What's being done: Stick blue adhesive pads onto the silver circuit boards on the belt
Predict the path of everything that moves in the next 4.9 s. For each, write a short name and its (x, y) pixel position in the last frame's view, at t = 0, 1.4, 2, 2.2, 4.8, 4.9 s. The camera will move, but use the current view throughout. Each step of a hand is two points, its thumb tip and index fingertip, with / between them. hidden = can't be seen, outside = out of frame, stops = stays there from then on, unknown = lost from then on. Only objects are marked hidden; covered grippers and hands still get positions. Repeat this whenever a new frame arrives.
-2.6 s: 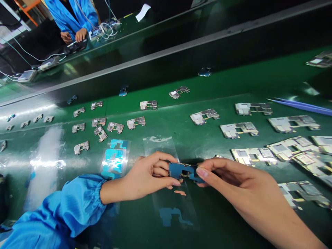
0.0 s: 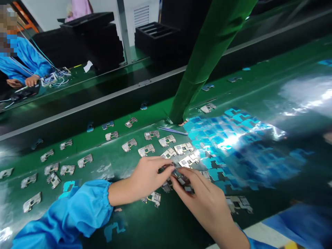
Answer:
silver circuit board: (181, 178) (170, 209) (162, 232) (161, 241) (115, 168) (116, 168)
left hand: (172, 168)/(177, 166) (159, 194)/(164, 201) (150, 217)/(155, 228) (145, 228)/(151, 237) outside outside
right hand: (178, 175)/(176, 171) (168, 207)/(165, 205) (163, 237)/(155, 236) (159, 246)/(153, 248) (116, 163)/(116, 158) (114, 169)/(114, 164)

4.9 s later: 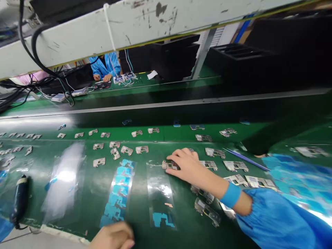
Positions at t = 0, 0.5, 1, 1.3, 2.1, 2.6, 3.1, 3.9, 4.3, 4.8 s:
silver circuit board: (170, 165) (174, 154) stops
silver circuit board: (137, 133) (137, 133) (137, 133) (137, 133) (151, 131) (168, 175) (169, 176) (171, 178) (171, 179) (170, 182)
blue adhesive pad: (162, 219) (162, 219) (171, 203) (177, 193) (180, 166) (173, 180) (171, 182) (170, 183) stops
clear plastic backing sheet: (161, 194) (156, 187) (158, 183) (160, 189) stops
left hand: (136, 236)/(138, 242) (160, 213)/(159, 186) (158, 213)/(154, 205) (162, 243)/(153, 211) (149, 134)/(149, 130) (167, 187)/(168, 174) stops
right hand: (170, 165)/(170, 161) (169, 196)/(166, 191) (171, 210)/(165, 207) (184, 195)/(182, 196) (190, 169)/(191, 169) (183, 177)/(184, 181) (177, 178)/(177, 182) (177, 177)/(177, 182) (179, 178)/(178, 184) (180, 180)/(180, 183)

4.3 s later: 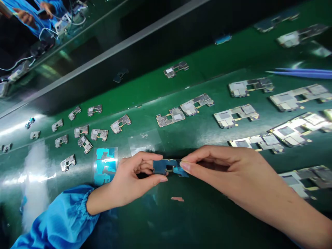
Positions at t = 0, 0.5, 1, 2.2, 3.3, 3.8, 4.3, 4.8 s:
silver circuit board: (170, 117) (170, 117) (170, 117) (170, 117) (170, 117) (170, 117) (170, 117) (163, 119)
silver circuit board: (169, 167) (167, 168) (167, 165) (173, 77) stops
blue adhesive pad: (168, 167) (167, 167) (165, 165) (173, 77) stops
blue adhesive pad: hidden hidden hidden hidden outside (182, 240) outside hidden
clear plastic backing sheet: (153, 187) (153, 187) (153, 187) (146, 196) (18, 210) (26, 205) stops
clear sheet of blue pads: (106, 167) (106, 167) (106, 167) (106, 167) (161, 203) (177, 195) (169, 197) (163, 183)
left hand: (166, 181)/(162, 160) (167, 180)/(162, 159) (167, 187)/(160, 163) outside (46, 245)/(52, 240) outside/(183, 241) outside/(194, 244) (163, 128)/(158, 119)
right hand: (183, 164)/(183, 172) (184, 163)/(186, 169) (177, 170)/(170, 163) (158, 222)/(147, 195) outside/(163, 205) outside outside unknown

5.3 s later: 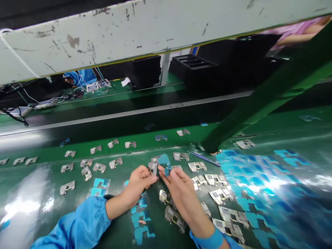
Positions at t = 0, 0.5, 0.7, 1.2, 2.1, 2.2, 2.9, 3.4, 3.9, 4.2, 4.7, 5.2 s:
silver circuit board: (154, 168) (156, 174) (154, 176) (164, 179) (166, 183) stops
blue adhesive pad: (164, 163) (157, 167) (156, 170) (162, 165) (165, 182) stops
left hand: (156, 175)/(146, 178) (162, 182)/(151, 166) (160, 181)/(158, 175) (159, 182)/(161, 171) (160, 188)/(163, 174) (160, 188)/(163, 175) (162, 189)/(159, 179) stops
right hand: (172, 171)/(172, 173) (163, 172)/(165, 173) (162, 173)/(164, 173) (170, 170)/(172, 169) (172, 179)/(173, 182) (173, 179)/(173, 182) (173, 180)/(172, 184) (173, 181)/(173, 185) (173, 181)/(173, 186) (173, 182)/(173, 186) (173, 182)/(176, 185) (174, 181)/(176, 185)

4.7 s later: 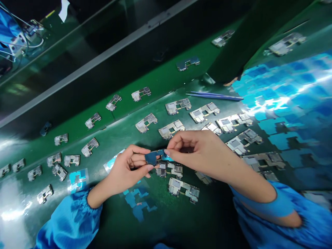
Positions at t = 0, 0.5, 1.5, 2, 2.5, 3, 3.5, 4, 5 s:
silver circuit board: (159, 157) (160, 160) (155, 167) (157, 166) (158, 167) (154, 174) (87, 119) (69, 110) (69, 110)
silver circuit board: (93, 120) (93, 120) (93, 120) (93, 120) (93, 120) (93, 120) (93, 120) (117, 112) (115, 160)
blue adhesive pad: (157, 157) (158, 159) (153, 166) (155, 164) (155, 165) (151, 173) (89, 117) (71, 110) (71, 110)
blue adhesive pad: (143, 210) (143, 210) (143, 210) (143, 210) (143, 210) (143, 210) (143, 210) (143, 210) (130, 234)
left hand: (154, 167)/(147, 156) (155, 167)/(147, 155) (154, 169)/(147, 153) (154, 168)/(147, 154) (154, 170)/(145, 154) (152, 172)/(146, 154) (99, 111)/(103, 116) (124, 114)/(119, 112) (128, 162)/(123, 149)
right hand: (168, 153)/(172, 157) (168, 152)/(173, 156) (163, 152)/(169, 155) (165, 152)/(170, 156) (163, 151)/(171, 152) (154, 156)/(159, 157) (174, 132)/(169, 124) (151, 172)/(143, 172) (151, 239)/(139, 245)

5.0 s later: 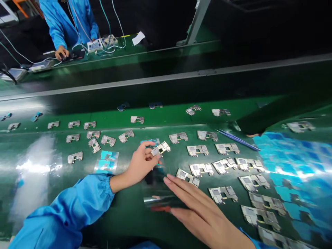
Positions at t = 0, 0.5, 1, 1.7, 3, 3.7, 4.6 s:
silver circuit board: (161, 149) (175, 167) (175, 165) (177, 165) (181, 165) (189, 165) (166, 115)
blue adhesive pad: (161, 203) (174, 166) (173, 168) (174, 168) (175, 169) (176, 168) (150, 115)
left hand: (159, 157)/(156, 146) (166, 175)/(170, 162) (169, 179)/(170, 163) (170, 178)/(168, 164) (171, 179)/(168, 166) (170, 177)/(165, 165) (152, 114)/(148, 117)
right hand: (179, 210)/(169, 210) (184, 174)/(186, 174) (181, 166)/(182, 168) (181, 166)/(182, 169) (182, 164)/(182, 170) (185, 162)/(186, 164) (193, 160)/(190, 156)

